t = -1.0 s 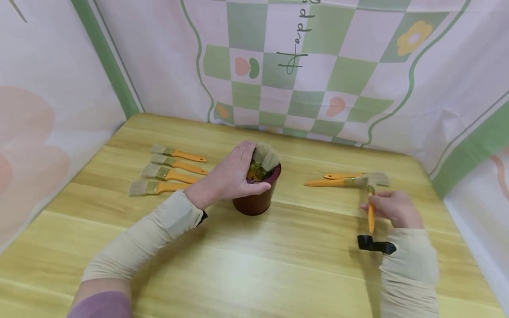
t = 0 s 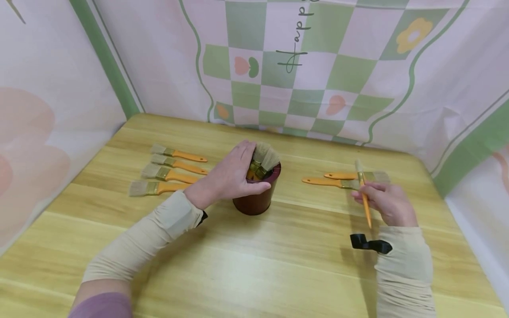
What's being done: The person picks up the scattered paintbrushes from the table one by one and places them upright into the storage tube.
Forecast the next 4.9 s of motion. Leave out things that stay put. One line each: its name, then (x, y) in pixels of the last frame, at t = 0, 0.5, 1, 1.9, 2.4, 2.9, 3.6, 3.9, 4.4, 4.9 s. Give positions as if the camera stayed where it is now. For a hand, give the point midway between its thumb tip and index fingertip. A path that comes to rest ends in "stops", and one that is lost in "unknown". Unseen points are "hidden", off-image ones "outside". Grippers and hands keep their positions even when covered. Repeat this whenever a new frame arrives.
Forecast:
orange-handled paintbrush: (363, 193) (357, 182) (347, 175) (321, 153) (320, 141) (325, 126) (286, 135) (282, 138) (267, 146) (263, 148)
right hand: (370, 186) (366, 176) (354, 170) (329, 150) (330, 140) (330, 128) (295, 136) (292, 139) (279, 146) (274, 145)

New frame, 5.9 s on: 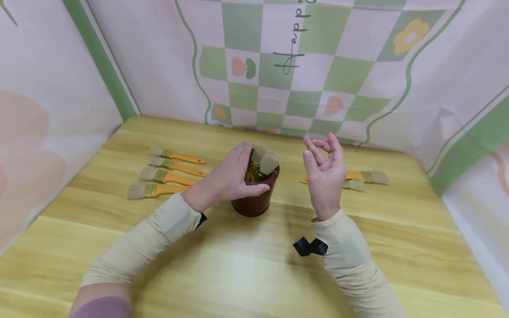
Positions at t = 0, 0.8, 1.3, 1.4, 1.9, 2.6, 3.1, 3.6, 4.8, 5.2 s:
orange-handled paintbrush: (345, 184) (345, 184) (345, 184) (345, 184) (333, 186) (333, 200) (335, 206) (339, 213) (363, 186) (361, 175)
right hand: (328, 141) (339, 167) (351, 179) (349, 181) (342, 190) (351, 200) (358, 195) (359, 198) (378, 183) (382, 174)

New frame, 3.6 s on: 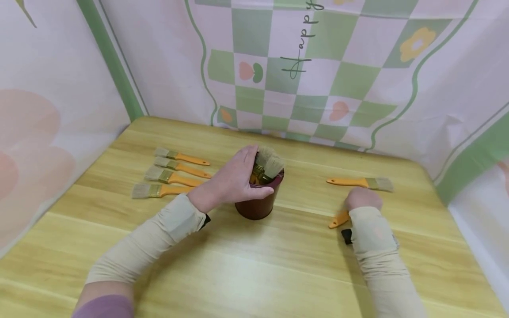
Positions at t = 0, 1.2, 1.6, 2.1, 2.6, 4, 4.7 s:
orange-handled paintbrush: (347, 215) (371, 188) (370, 176) (371, 171) (369, 170) (335, 153) (321, 135)
right hand: (364, 203) (383, 188) (387, 179) (386, 170) (382, 169) (345, 155) (326, 142)

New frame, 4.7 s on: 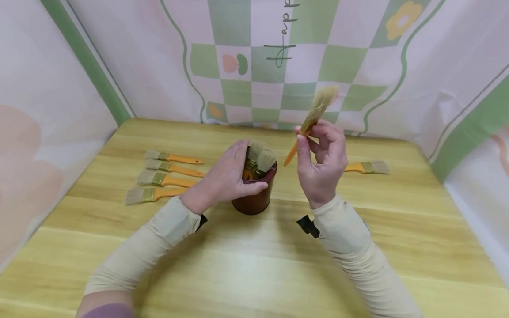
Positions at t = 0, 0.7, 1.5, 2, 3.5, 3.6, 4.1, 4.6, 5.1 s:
orange-handled paintbrush: (308, 126) (270, 138) (256, 146) (258, 168) stops
right hand: (315, 132) (282, 146) (268, 153) (285, 147) (308, 144) (310, 145) (313, 151) (314, 157) (313, 161)

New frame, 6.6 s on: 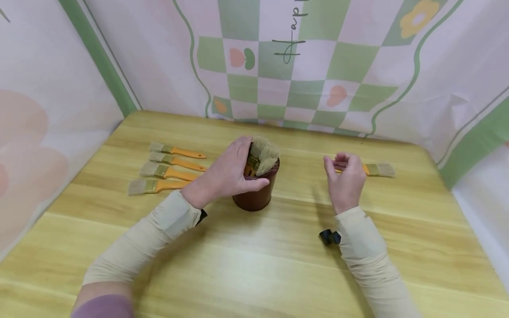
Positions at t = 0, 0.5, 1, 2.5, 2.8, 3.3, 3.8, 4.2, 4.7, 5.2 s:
orange-handled paintbrush: (366, 170) (366, 170) (366, 170) (356, 170) (353, 170) (344, 179) (345, 181) (345, 183) (353, 175) (345, 149)
right hand: (342, 157) (364, 159) (372, 166) (381, 168) (375, 166) (355, 175) (359, 167) (362, 171) (370, 176) (358, 150)

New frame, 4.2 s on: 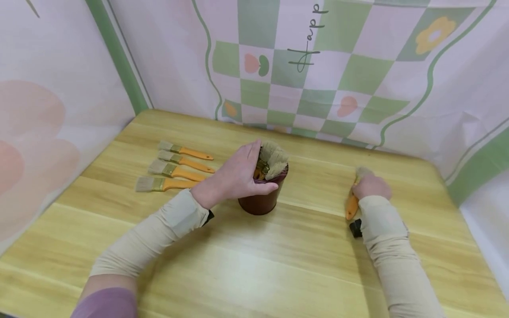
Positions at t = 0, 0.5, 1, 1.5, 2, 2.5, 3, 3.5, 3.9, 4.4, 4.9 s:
orange-handled paintbrush: (355, 193) (363, 184) (358, 158) (345, 139) (328, 126) (319, 116) (313, 106) (290, 114) (284, 122) (268, 138) (271, 136)
right hand: (369, 182) (377, 187) (367, 160) (353, 140) (332, 134) (319, 129) (312, 118) (293, 128) (286, 134) (277, 141) (277, 142)

